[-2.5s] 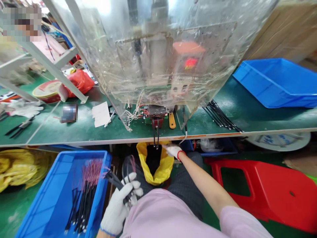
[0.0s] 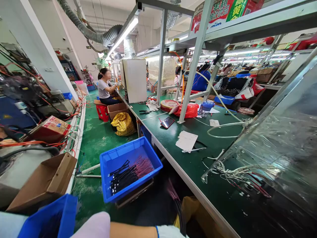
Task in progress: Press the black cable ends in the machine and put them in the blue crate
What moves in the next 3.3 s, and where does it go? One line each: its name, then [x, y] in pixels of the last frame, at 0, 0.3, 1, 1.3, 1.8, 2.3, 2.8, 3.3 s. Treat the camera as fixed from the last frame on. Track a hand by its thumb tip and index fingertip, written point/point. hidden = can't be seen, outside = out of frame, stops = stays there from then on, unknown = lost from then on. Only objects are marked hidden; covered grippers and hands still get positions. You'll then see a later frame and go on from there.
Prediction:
bundle of black cables with red wire ends: [179, 212] [191, 220] outside outside [214, 232] [206, 227] [201, 227] [182, 221]
pair of black cables: hidden hidden [218, 236] [218, 235] [209, 221] [206, 221] [207, 229] outside
pair of black cables: hidden outside outside outside outside outside outside [235, 236]
left hand: outside outside outside outside [208, 234]/outside [203, 231]/outside outside outside

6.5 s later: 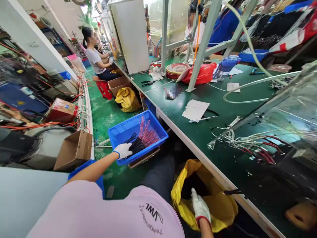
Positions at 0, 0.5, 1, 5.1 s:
pair of black cables: [235, 192] [235, 192] [253, 196] [181, 169]
left hand: [133, 151]/[133, 148] [223, 177]/[224, 172] [263, 228]/[254, 225] [184, 183]/[189, 179]
right hand: [189, 190]/[190, 191] [219, 208]/[208, 210] [263, 187]/[246, 183] outside

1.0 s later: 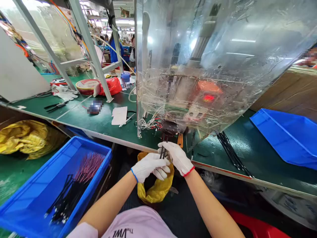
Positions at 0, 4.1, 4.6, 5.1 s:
pair of black cables: [163, 149] [128, 168] [125, 169] [124, 170]
pair of black cables: hidden [236, 145] [221, 134] [237, 143]
left hand: [169, 162]/[169, 164] [134, 178]/[139, 170] [133, 173]/[134, 178] [131, 174]/[130, 183]
right hand: [162, 142]/[159, 145] [213, 161]/[207, 164] [219, 137]/[222, 141] [237, 129]/[231, 132]

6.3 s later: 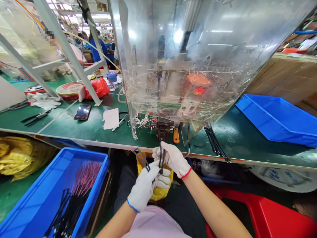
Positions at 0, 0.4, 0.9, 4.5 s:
pair of black cables: [144, 161] [134, 167] [133, 162] [151, 154]
pair of black cables: [162, 157] [161, 151] [161, 150] [161, 142]
left hand: [162, 166]/[165, 163] [149, 172]/[150, 169] [147, 165]/[148, 162] [166, 159]/[167, 166]
right hand: [160, 142]/[158, 152] [160, 137]/[159, 144] [161, 136]/[158, 143] [156, 145]/[153, 149]

